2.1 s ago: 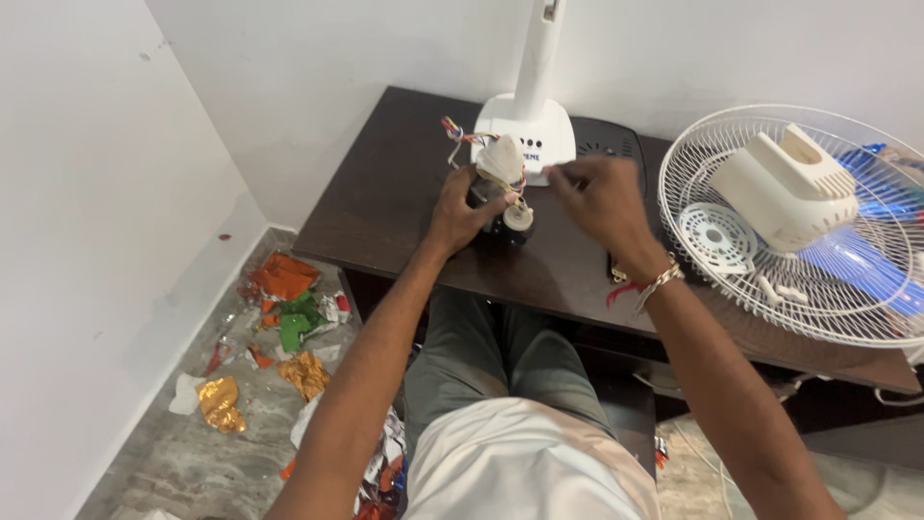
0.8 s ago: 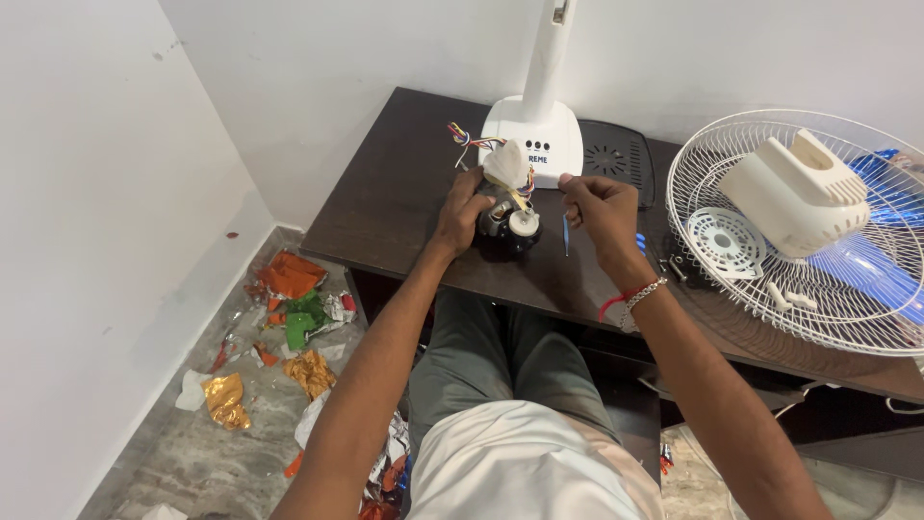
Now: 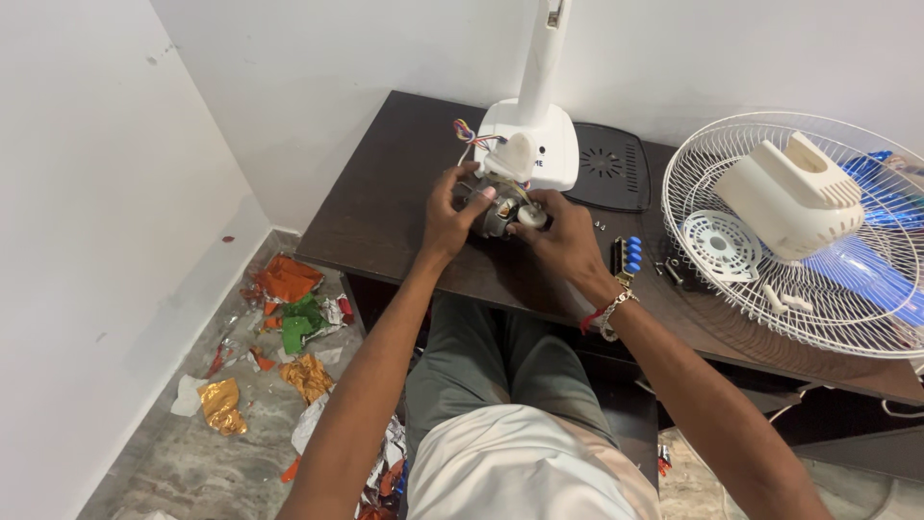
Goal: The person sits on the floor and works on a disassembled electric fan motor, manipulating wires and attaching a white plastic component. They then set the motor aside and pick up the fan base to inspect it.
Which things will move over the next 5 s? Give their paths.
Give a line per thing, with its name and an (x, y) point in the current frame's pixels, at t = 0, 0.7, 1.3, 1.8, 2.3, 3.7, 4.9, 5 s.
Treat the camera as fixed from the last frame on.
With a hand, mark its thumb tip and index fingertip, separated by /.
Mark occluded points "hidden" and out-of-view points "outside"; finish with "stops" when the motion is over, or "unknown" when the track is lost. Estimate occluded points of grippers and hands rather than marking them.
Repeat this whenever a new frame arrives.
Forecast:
grey fan motor with wires and white bracket: (497, 201) (482, 219) (484, 213) (476, 167) (501, 211) (479, 222) (406, 146) (399, 138)
left hand: (489, 194)/(479, 169) (430, 175)/(411, 171) (487, 218)/(483, 192) (498, 196)/(468, 130) (480, 229)/(511, 196) (425, 243)/(490, 200) (405, 179)/(379, 111) (401, 173)/(377, 106)
right hand: (513, 228)/(531, 200) (512, 224)/(513, 215) (515, 229)/(519, 205) (595, 149)/(550, 170) (556, 188)/(535, 196) (532, 213)/(519, 205) (547, 243)/(554, 223) (542, 242)/(549, 237)

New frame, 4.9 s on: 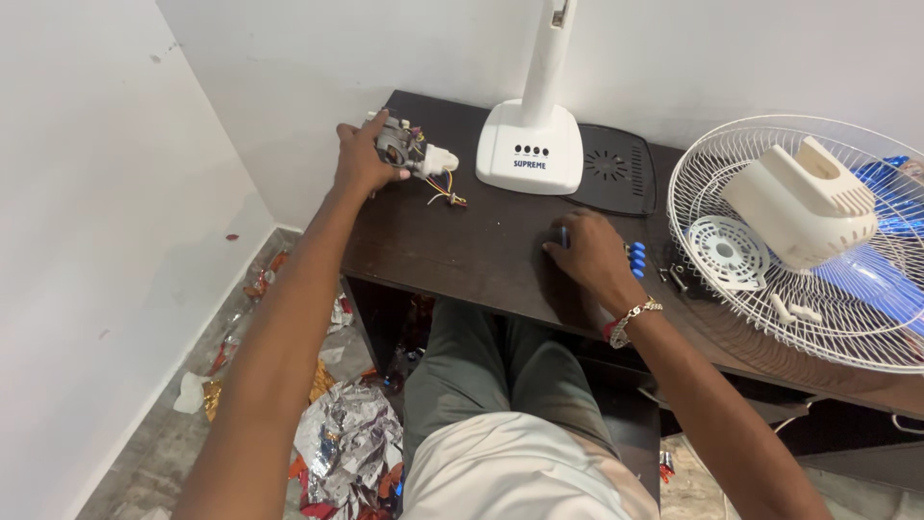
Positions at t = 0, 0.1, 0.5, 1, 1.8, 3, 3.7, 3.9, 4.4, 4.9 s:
grey fan motor with wires and white bracket: (406, 146) (400, 138) (400, 120) (401, 124) (411, 106) stops
white fan base with column: (533, 126) (533, 126) (533, 126) (533, 126) (533, 126) (533, 126) (533, 126) (534, 139) (532, 115) (497, 71)
left hand: (407, 178)/(381, 110) (403, 172)/(380, 104) (409, 150)/(351, 96) (389, 165)/(385, 148) (403, 155)/(371, 134) (460, 208)/(441, 170) (459, 207)/(441, 170) (459, 208)/(439, 170) (460, 208)/(440, 170) (477, 213)/(419, 143)
right hand: (549, 247)/(556, 226) (544, 246)/(551, 240) (543, 252)/(551, 250) (548, 257)/(549, 248) (549, 258)/(550, 242) (550, 97)/outside (544, 97)/(540, 10) (539, 85)/(552, 2) (542, 45)/outside outside

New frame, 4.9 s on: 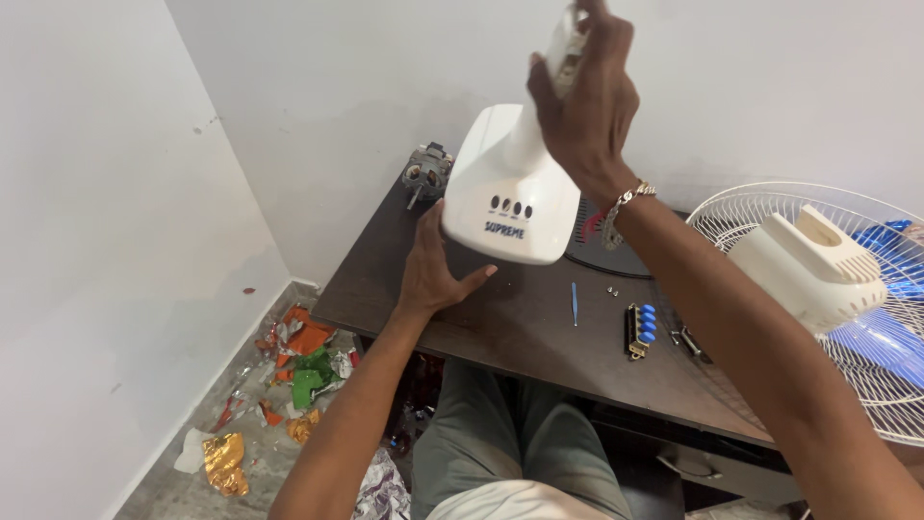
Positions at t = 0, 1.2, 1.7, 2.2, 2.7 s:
white fan base with column: (517, 162) (546, 203) (499, 161) (472, 166) (475, 174)
white power cord: hidden (607, 233) (589, 226) (557, 223) (566, 240)
left hand: (492, 269)/(439, 202) (534, 255)/(537, 230) (455, 197)/(450, 184) (421, 204)/(424, 202) (423, 213)/(427, 208)
right hand: (538, 60)/(586, 4) (522, 121)/(573, 35) (601, 185)/(600, 178) (531, 255)/(563, 190) (564, 241)/(569, 229)

